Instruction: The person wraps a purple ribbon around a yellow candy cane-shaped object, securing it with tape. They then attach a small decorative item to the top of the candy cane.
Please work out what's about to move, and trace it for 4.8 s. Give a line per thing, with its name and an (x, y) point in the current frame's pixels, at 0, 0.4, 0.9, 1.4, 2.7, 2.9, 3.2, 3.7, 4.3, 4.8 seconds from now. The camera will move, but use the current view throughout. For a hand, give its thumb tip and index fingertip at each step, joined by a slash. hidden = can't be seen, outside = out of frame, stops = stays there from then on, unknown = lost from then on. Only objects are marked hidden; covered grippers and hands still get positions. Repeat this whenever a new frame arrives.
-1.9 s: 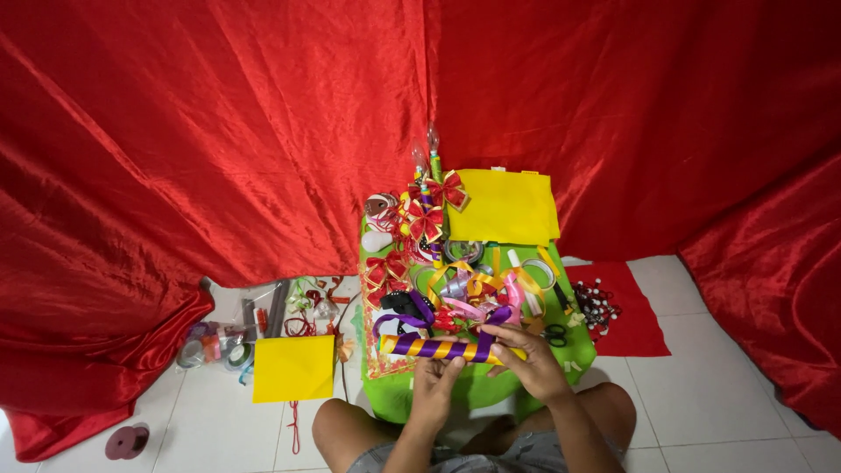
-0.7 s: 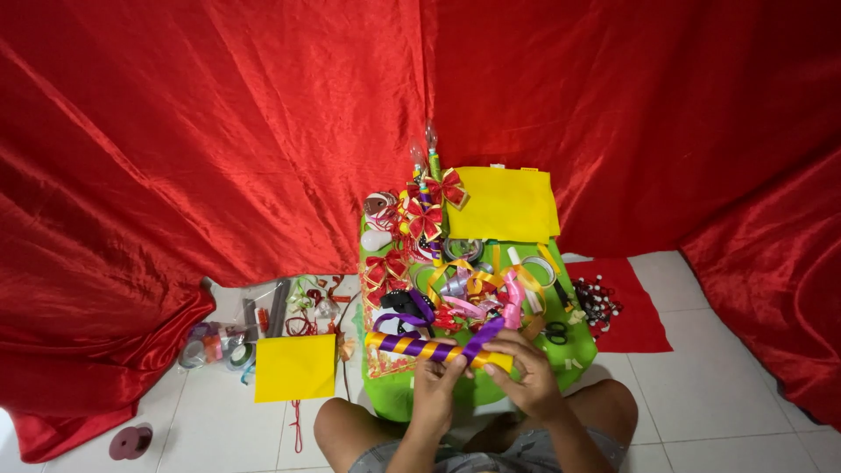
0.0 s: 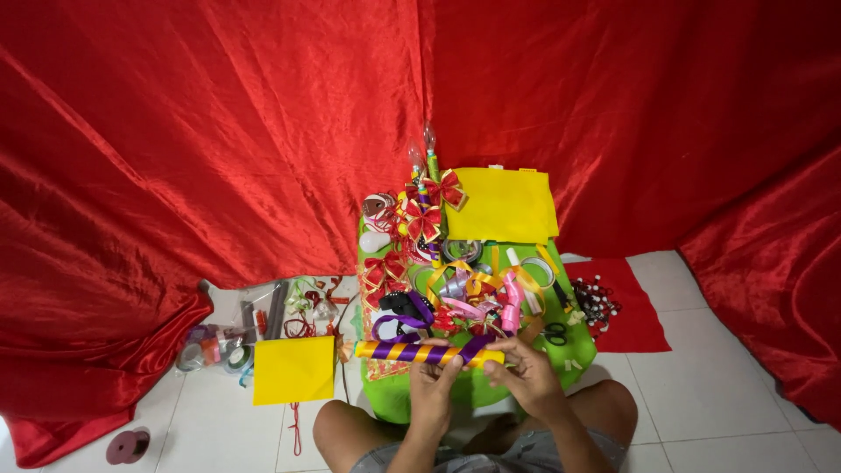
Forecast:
yellow tube wrapped in purple ribbon: (430, 353) (428, 357) (427, 357) (435, 363) (440, 366) (439, 367) (439, 362) (442, 357) (442, 350) (429, 356)
left hand: (460, 361)/(447, 341) (464, 364)/(441, 339) (460, 363)/(437, 340) (463, 371)/(449, 350) (461, 372)/(456, 356) (459, 373)/(457, 359) (457, 369)/(453, 354) (457, 367)/(457, 349) (480, 377)/(474, 357) (472, 373)/(462, 355)
right hand: (488, 370)/(486, 351) (483, 380)/(486, 356) (484, 380)/(491, 359) (497, 364)/(501, 342) (495, 353)/(494, 334) (493, 353)/(492, 335) (494, 353)/(495, 335) (490, 360)/(489, 336) (490, 367)/(500, 343) (488, 368)/(501, 336)

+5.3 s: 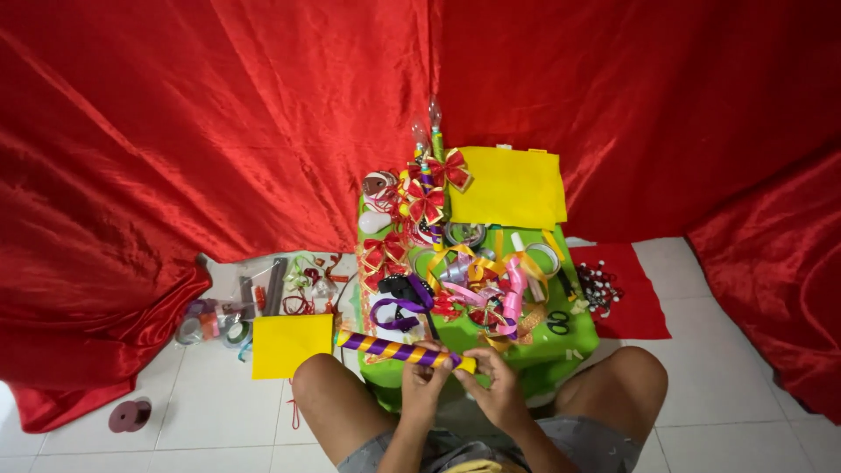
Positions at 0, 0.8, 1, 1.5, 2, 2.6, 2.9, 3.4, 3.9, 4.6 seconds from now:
yellow tube wrapped in purple ribbon: (406, 352) (342, 359) (330, 360) (377, 344) (395, 333) (391, 333) (391, 335) (395, 337) (397, 342) (403, 345)
left hand: (452, 364)/(439, 349) (385, 356)/(373, 347) (372, 354)/(363, 344) (422, 348)/(411, 337) (442, 339)/(426, 324) (442, 325)/(426, 314) (444, 324)/(428, 314) (448, 330)/(430, 318) (453, 334)/(432, 323) (460, 340)/(440, 328)
right hand: (458, 377)/(464, 356) (449, 365)/(442, 355) (447, 378)/(435, 361) (438, 366)/(443, 363) (475, 332)/(467, 322) (459, 356)/(465, 349) (451, 362)/(459, 362) (457, 357)/(463, 352) (473, 343)/(473, 340) (473, 341)/(479, 333)

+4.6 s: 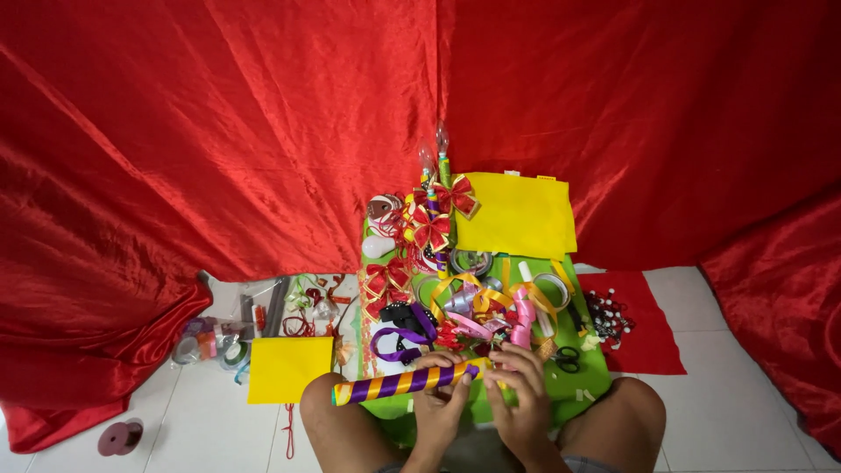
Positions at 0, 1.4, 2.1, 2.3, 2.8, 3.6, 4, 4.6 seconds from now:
yellow tube wrapped in purple ribbon: (410, 381) (411, 381) (418, 383) (418, 384) (418, 379) (409, 381) (352, 393) (362, 387)
small piece of tape: hidden hidden hidden hidden (480, 374) (490, 353) (508, 360) (582, 351)
left hand: (470, 378)/(449, 363) (469, 378)/(447, 364) (473, 388)/(456, 370) (471, 387)/(454, 369) (472, 384)/(454, 367) (464, 380)/(446, 366) (402, 383)/(387, 373) (412, 384)/(398, 372)
right hand: (483, 379)/(490, 371) (472, 388)/(470, 366) (486, 379)/(480, 356) (483, 378)/(477, 361) (485, 377)/(483, 373) (494, 363)/(492, 361) (509, 367)/(509, 362) (582, 359)/(583, 351)

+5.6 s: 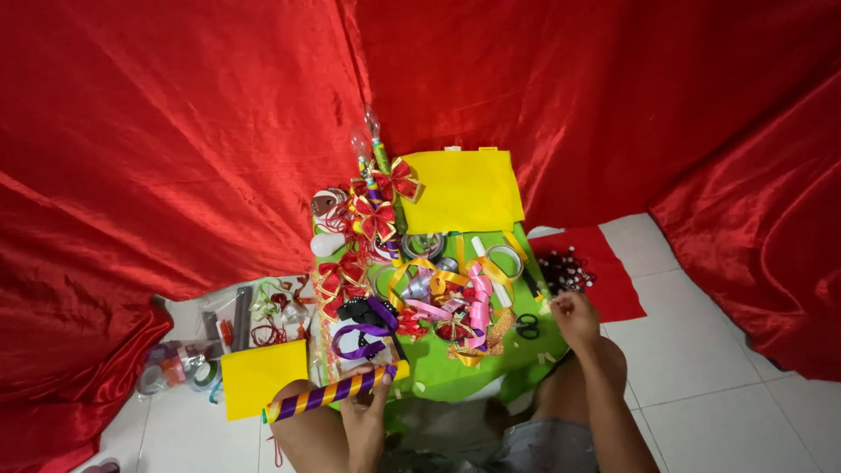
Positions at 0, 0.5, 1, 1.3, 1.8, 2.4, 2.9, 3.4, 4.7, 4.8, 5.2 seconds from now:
yellow tube wrapped in purple ribbon: (336, 392) (335, 394) (337, 399) (339, 396) (341, 398) (350, 383) (361, 388) stops
small piece of tape: (551, 357) (552, 358) (553, 358) (554, 359) (556, 358) (482, 355) (416, 382) (412, 378) (405, 380) (407, 379) (414, 378)
left hand: (388, 381)/(372, 370) (386, 383)/(372, 373) (387, 388)/(370, 377) (389, 384)/(372, 374) (390, 385)/(374, 375) (402, 380)/(386, 367) (417, 383)/(398, 369) stops
right hand: (550, 304)/(558, 299) (539, 353)/(535, 343) (554, 364)/(551, 353) (559, 363)/(557, 352) (564, 360)/(562, 356) (497, 359)/(498, 351) (431, 386)/(431, 378) (428, 380)/(425, 367) (420, 375)/(418, 362) (423, 375)/(419, 365) (429, 377)/(423, 364)

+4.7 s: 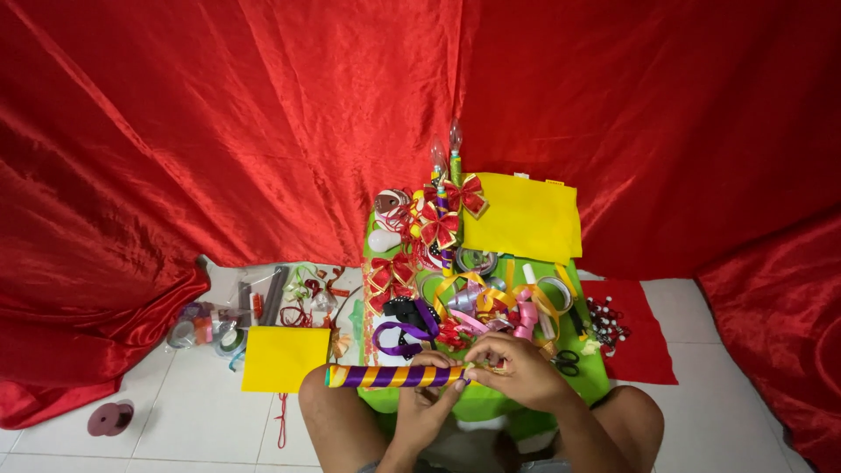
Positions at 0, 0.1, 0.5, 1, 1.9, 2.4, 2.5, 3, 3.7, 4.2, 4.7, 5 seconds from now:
yellow tube wrapped in purple ribbon: (406, 376) (407, 376) (409, 377) (407, 374) (399, 370) (398, 372) (399, 373) (397, 376) (409, 393) (407, 392) (397, 378) (403, 381)
left hand: (462, 384)/(446, 366) (463, 385)/(447, 366) (465, 389)/(449, 369) (464, 380)/(446, 367) (453, 369)/(435, 354) (454, 369)/(435, 355) (453, 370)/(436, 357) (454, 367)/(436, 355) (462, 377)/(447, 367) (461, 377)/(445, 369) (449, 367)/(433, 359) (452, 376)/(439, 357)
right hand: (470, 376)/(468, 363) (471, 377)/(469, 366) (475, 381)/(471, 367) (471, 379)/(467, 352) (461, 372)/(457, 346) (462, 367)/(457, 342) (460, 368)/(456, 344) (460, 364)/(456, 344) (463, 361)/(453, 348) (463, 361)/(451, 350) (456, 359)/(445, 346) (463, 356)/(452, 343)

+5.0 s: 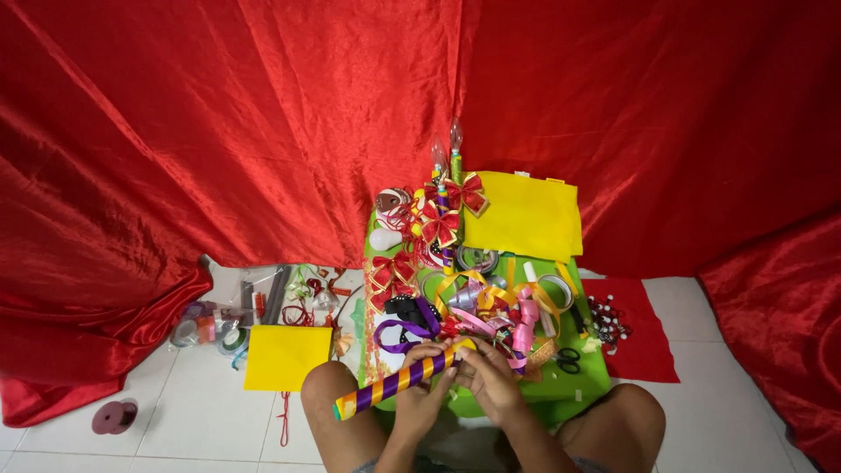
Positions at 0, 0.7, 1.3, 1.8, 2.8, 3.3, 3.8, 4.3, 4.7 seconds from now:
yellow tube wrapped in purple ribbon: (405, 378) (406, 373) (417, 369) (447, 351) (466, 354) (473, 338) (483, 324) (477, 341) (472, 350)
left hand: (454, 373)/(440, 354) (456, 369)/(441, 352) (464, 369)/(453, 351) (480, 384)/(469, 370) (464, 357)/(459, 339) (380, 341)/(370, 323) (338, 379)/(344, 384) (455, 383)/(454, 353) (480, 375)/(481, 351)
right hand: (464, 353)/(454, 340) (465, 354)/(459, 341) (479, 356)/(466, 343) (494, 393)/(480, 382) (509, 403)/(475, 405) (498, 400)/(483, 387) (502, 385)/(487, 373) (502, 407)/(488, 395) (499, 414)/(478, 406)

